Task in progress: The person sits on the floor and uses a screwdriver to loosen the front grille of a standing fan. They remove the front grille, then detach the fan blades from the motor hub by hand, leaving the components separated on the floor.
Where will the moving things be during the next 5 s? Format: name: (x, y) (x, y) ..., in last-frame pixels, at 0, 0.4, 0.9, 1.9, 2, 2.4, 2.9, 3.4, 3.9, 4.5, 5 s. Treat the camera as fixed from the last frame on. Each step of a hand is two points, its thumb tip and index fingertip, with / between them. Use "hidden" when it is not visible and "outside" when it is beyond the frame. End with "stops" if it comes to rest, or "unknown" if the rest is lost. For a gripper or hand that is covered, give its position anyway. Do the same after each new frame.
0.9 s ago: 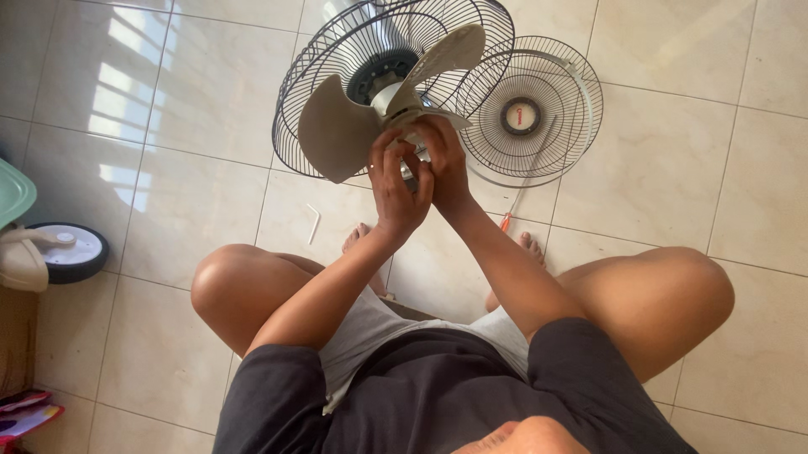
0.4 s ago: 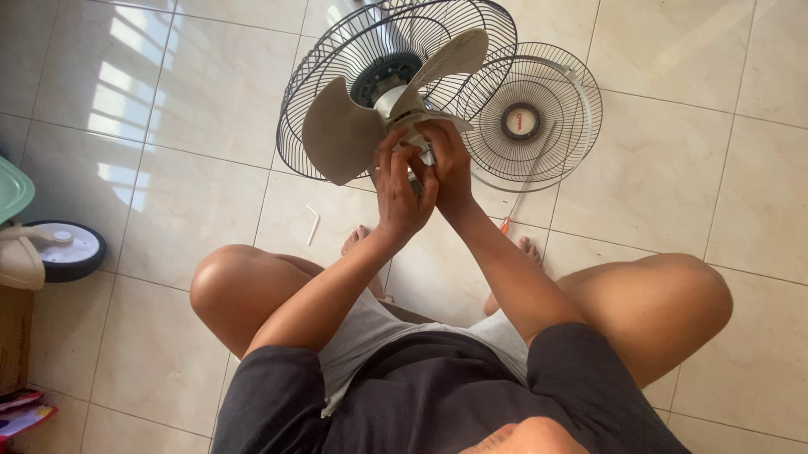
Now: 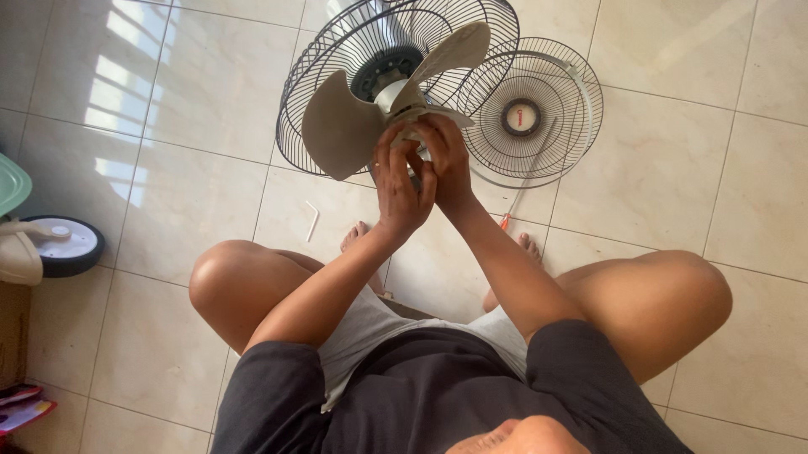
left hand: (424, 165)/(413, 142) (425, 167)/(410, 142) (428, 169)/(415, 145) (417, 166)/(399, 142) (417, 166)/(398, 143) (417, 167)/(400, 144) (416, 167)/(399, 142) (417, 167)/(401, 143) (413, 165)/(399, 146) (409, 161)/(393, 139) (412, 156)/(400, 137)
right hand: (404, 144)/(415, 122) (405, 143)/(420, 123) (405, 143)/(419, 125) (402, 144)/(411, 124) (399, 144)/(414, 125) (398, 146)/(416, 123) (400, 138)/(415, 124) (402, 144)/(418, 127) (403, 146)/(415, 125) (421, 133)/(423, 132) (406, 144)/(421, 123)

